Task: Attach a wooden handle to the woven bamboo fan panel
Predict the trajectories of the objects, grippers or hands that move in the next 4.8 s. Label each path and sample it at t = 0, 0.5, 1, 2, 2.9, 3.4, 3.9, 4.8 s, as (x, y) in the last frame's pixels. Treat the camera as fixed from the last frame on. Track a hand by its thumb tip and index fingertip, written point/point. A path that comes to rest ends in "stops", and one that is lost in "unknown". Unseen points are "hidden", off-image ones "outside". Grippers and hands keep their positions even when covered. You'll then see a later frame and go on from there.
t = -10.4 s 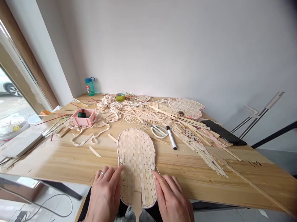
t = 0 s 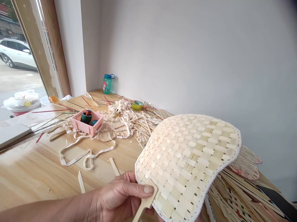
woven bamboo fan panel: (187, 162) (176, 160) (160, 150) (174, 168) (192, 196) (189, 179) (172, 149) (180, 149)
flat wooden handle: (145, 204) (142, 201) (141, 194) (131, 216) (148, 211) (152, 198) (147, 176) hidden
sewing needle with thread: hidden hidden hidden (172, 187) (158, 161) (156, 171) (153, 181) (149, 179)
left hand: (152, 191)/(168, 188) (154, 186)/(160, 193) (154, 176)/(156, 175) (173, 207)/(157, 210) (161, 220)/(147, 219) (157, 209)/(144, 209) (146, 174)/(141, 185) (141, 172)/(142, 185)

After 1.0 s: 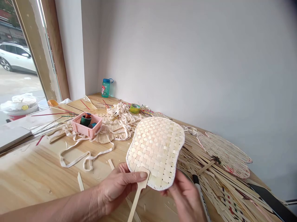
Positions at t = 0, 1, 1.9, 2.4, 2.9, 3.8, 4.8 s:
woven bamboo fan panel: (156, 150) (169, 166) (185, 192) (183, 176) (167, 149) (174, 149) (185, 156)
flat wooden handle: (138, 191) (129, 212) (145, 208) (149, 196) (144, 175) hidden hidden
sewing needle with thread: hidden (167, 183) (154, 160) (152, 169) (150, 179) (146, 177) hidden
left hand: (150, 174)/(152, 174) (167, 201)/(153, 207) (157, 216)/(144, 216) (154, 206)/(142, 206) (143, 173)/(139, 183) (138, 172)/(140, 184) (138, 176)/(153, 167)
right hand: (165, 174)/(160, 172) (170, 175)/(162, 187) (153, 163)/(152, 167) (164, 172)/(164, 184) (154, 182)/(150, 189) (153, 185)/(145, 180) (153, 184)/(144, 188)

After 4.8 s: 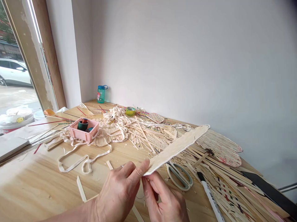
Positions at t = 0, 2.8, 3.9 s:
woven bamboo fan panel: (175, 148) (175, 146) (172, 136)
flat wooden handle: hidden (140, 182) (127, 180)
left hand: (135, 173)/(149, 162) (148, 179)/(151, 170) (140, 160)/(143, 161)
right hand: (149, 177)/(141, 183) (172, 157)/(161, 149) (173, 157)/(171, 168)

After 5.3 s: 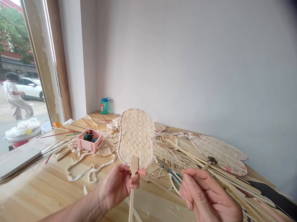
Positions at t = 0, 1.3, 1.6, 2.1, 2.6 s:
woven bamboo fan panel: (136, 138) (158, 135) (159, 134) (162, 132) (169, 146)
flat wooden handle: (133, 187) (134, 187) (134, 187) (139, 173) (142, 177)
sewing needle with thread: (184, 168) hidden hidden (149, 177) hidden
left hand: (132, 169)/(137, 170) (147, 170)/(144, 178) (147, 170)/(143, 179) (148, 170)/(144, 180) (152, 174)/(145, 186)

